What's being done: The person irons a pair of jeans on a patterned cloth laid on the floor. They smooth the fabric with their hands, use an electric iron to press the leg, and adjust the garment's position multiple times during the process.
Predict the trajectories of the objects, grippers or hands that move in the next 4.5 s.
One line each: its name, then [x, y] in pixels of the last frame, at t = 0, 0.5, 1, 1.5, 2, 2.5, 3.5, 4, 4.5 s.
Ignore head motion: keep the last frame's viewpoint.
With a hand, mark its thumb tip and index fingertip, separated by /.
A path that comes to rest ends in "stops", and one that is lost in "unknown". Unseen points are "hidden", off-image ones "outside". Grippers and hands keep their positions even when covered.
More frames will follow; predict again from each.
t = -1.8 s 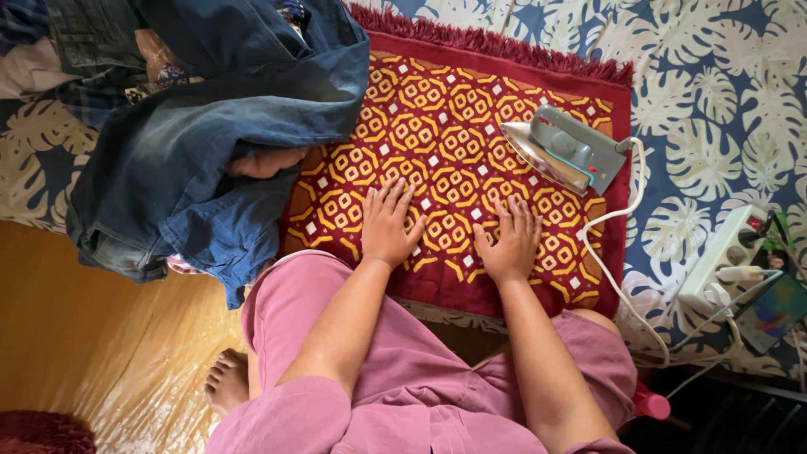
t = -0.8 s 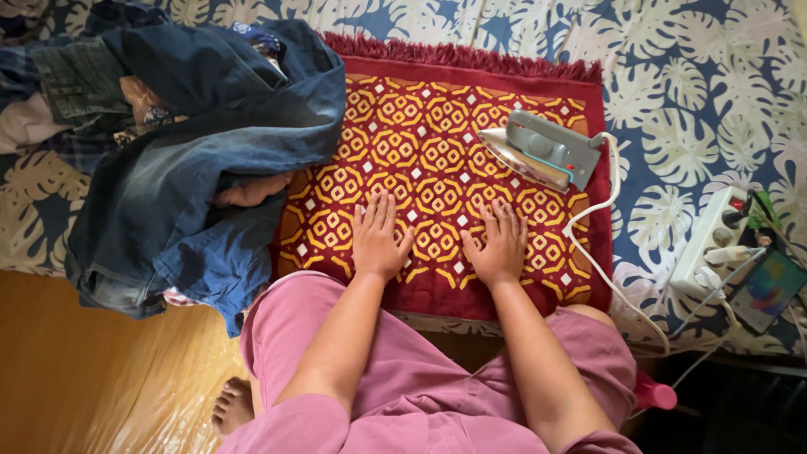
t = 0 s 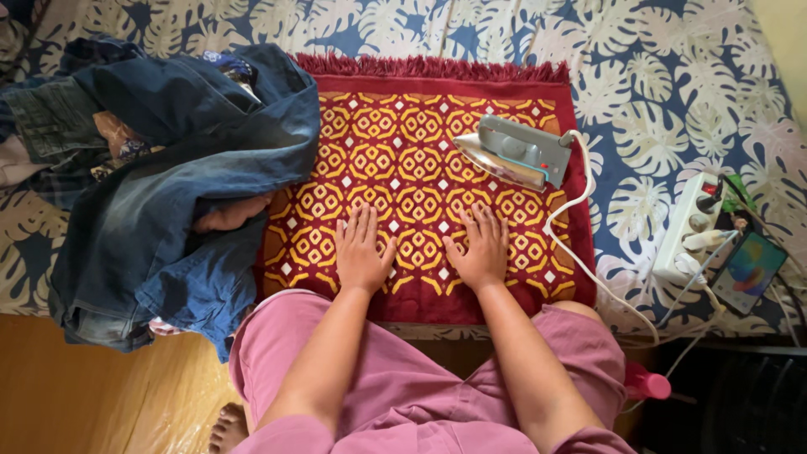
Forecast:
blue jeans: [183, 170] [183, 170] [183, 170] [156, 206] [152, 196] [416, 132] [451, 189] [465, 200] [460, 205]
pile of mixed clothes: [212, 240] [212, 240] [212, 240] [212, 240] [212, 240] [212, 240] [127, 207] [117, 230] [117, 230]
left hand: [393, 240]/[371, 208] [380, 231]/[359, 199] [257, 206]/[235, 179] [235, 241]/[214, 224] [322, 262]/[317, 239] [301, 251]/[278, 223] [93, 258]/[92, 232] [258, 259]/[208, 243] [303, 264]/[292, 248]
right hand: [447, 239]/[462, 211] [435, 231]/[451, 204] [395, 228]/[409, 195] [275, 188]/[251, 139] [279, 138]/[237, 115] [509, 19]/outside [301, 253]/[300, 215] [312, 258]/[307, 217] [387, 202]/[400, 184]

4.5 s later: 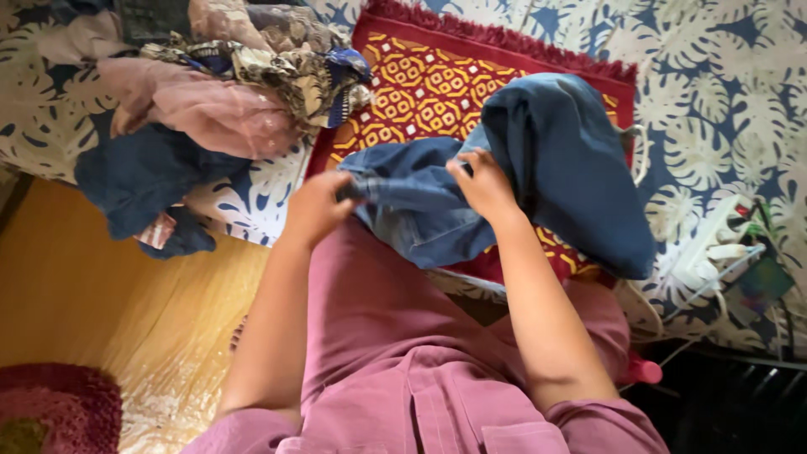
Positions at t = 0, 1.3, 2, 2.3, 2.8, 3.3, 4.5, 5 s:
blue jeans: [517, 177] [560, 110] [498, 162] [493, 157] [505, 169] [523, 175] [499, 163] [495, 153]
left hand: [359, 201]/[352, 184] [338, 78]/[330, 71] [376, 220]/[381, 160] [388, 216]/[391, 171] [391, 152]/[415, 135] [428, 163]/[435, 171] [378, 122]/[390, 97] [358, 126]/[364, 108]
right hand: [446, 163]/[459, 150] [749, 80]/[806, 49] [533, 203]/[521, 171] [526, 178]/[535, 159] [507, 201]/[500, 171] [495, 195]/[512, 160] [422, 286]/[438, 258] [598, 154]/[624, 156]

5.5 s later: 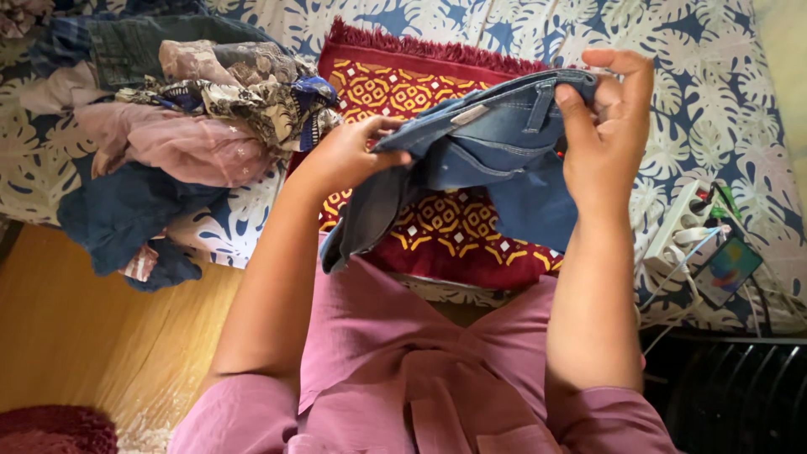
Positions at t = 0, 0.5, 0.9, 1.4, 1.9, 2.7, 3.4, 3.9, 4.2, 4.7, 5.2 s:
blue jeans: [473, 151] [449, 150] [449, 155] [391, 167] [395, 168] [403, 167] [381, 100] [320, 148] [348, 136] [308, 129] [314, 127]
left hand: [408, 164]/[398, 119] [333, 72]/[306, 54] [339, 105]/[320, 78] [192, 131]/[128, 107] [367, 184]/[360, 183] [289, 185]/[305, 169] [134, 85]/[159, 55] [257, 173]/[258, 182] [308, 174]/[302, 182] [340, 159]/[312, 168] [264, 128]/[221, 135]
right hand: [559, 96]/[591, 75] [397, 209]/[407, 183] [339, 234]/[339, 180] [409, 187]/[415, 167] [435, 192]/[432, 193] [545, 182]/[552, 168] [598, 139]/[601, 159] [485, 178]/[466, 193] [482, 135]/[491, 128] [416, 198]/[421, 177] [531, 213]/[557, 219]

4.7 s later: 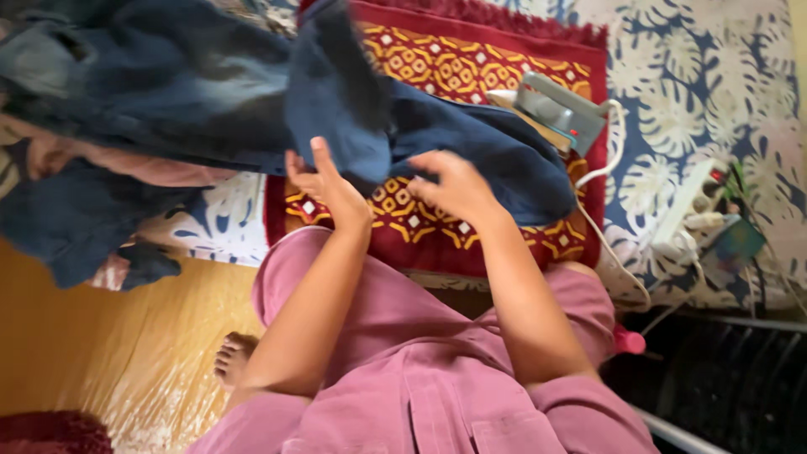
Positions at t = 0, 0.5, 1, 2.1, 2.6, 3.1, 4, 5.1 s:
blue jeans: [290, 107] [293, 103] [308, 111] [320, 119] [299, 117] [269, 121] [279, 140] [336, 164]
left hand: [330, 143]/[297, 151] [237, 107]/[184, 118] [377, 178]/[374, 163] [345, 172]/[342, 164] [159, 13]/outside [13, 76]/outside [200, 152]/[153, 172] [399, 196]/[391, 151]
right hand: [420, 187]/[424, 161] [541, 192]/[567, 197] [547, 186]/[554, 183] [618, 202]/[630, 197] [510, 151]/[518, 141] [351, 191]/[346, 165] [396, 193]/[398, 188] [643, 167]/[672, 151]

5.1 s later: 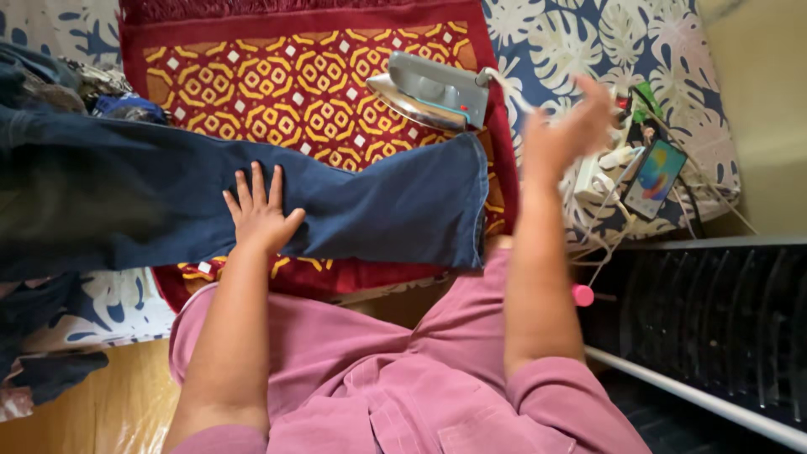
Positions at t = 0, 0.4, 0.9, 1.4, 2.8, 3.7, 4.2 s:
blue jeans: [208, 202] [208, 202] [208, 202] [208, 202] [242, 139] [225, 154] [201, 163]
grey electric iron: [431, 92] [431, 102] [560, 88] [555, 105] stops
left hand: [303, 212]/[276, 165] [312, 187]/[287, 152] [350, 186]/[357, 160] [349, 180]/[351, 148] [295, 89]/[285, 77] [269, 203]/[264, 180] [218, 217]/[228, 197]
right hand: [544, 110]/[568, 85] [408, 96]/[419, 55] [578, 95]/[596, 90] [562, 121]/[584, 118] [516, 93]/[523, 84] [490, 139]/[484, 142] [504, 150]/[520, 143]

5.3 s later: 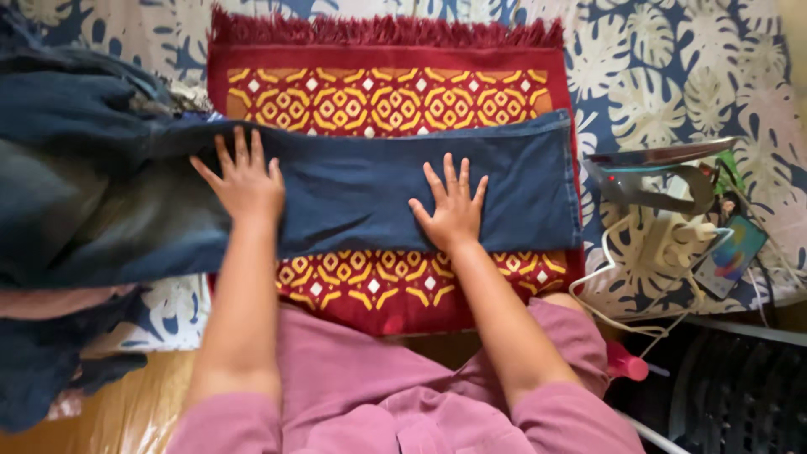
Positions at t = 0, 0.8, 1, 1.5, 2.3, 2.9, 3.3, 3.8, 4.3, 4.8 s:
grey electric iron: [656, 177] [656, 177] [656, 177] [656, 177] [656, 177] [640, 164] [496, 220] [528, 197] [536, 196] [537, 194]
left hand: [283, 162]/[258, 131] [281, 187]/[258, 153] [250, 192]/[223, 160] [375, 218]/[359, 185] [455, 216]/[445, 177] [438, 214]/[432, 182] [385, 211]/[374, 186] [391, 216]/[376, 183] [487, 222]/[479, 183] [488, 220]/[481, 182]
right hand: [410, 202]/[428, 164] [511, 191]/[540, 166] [489, 188]/[527, 165] [426, 214]/[433, 183] [532, 208]/[573, 190] [658, 152]/[694, 144] [464, 211]/[488, 186] [498, 173]/[531, 161] [515, 169]/[550, 163] [539, 197]/[557, 172]

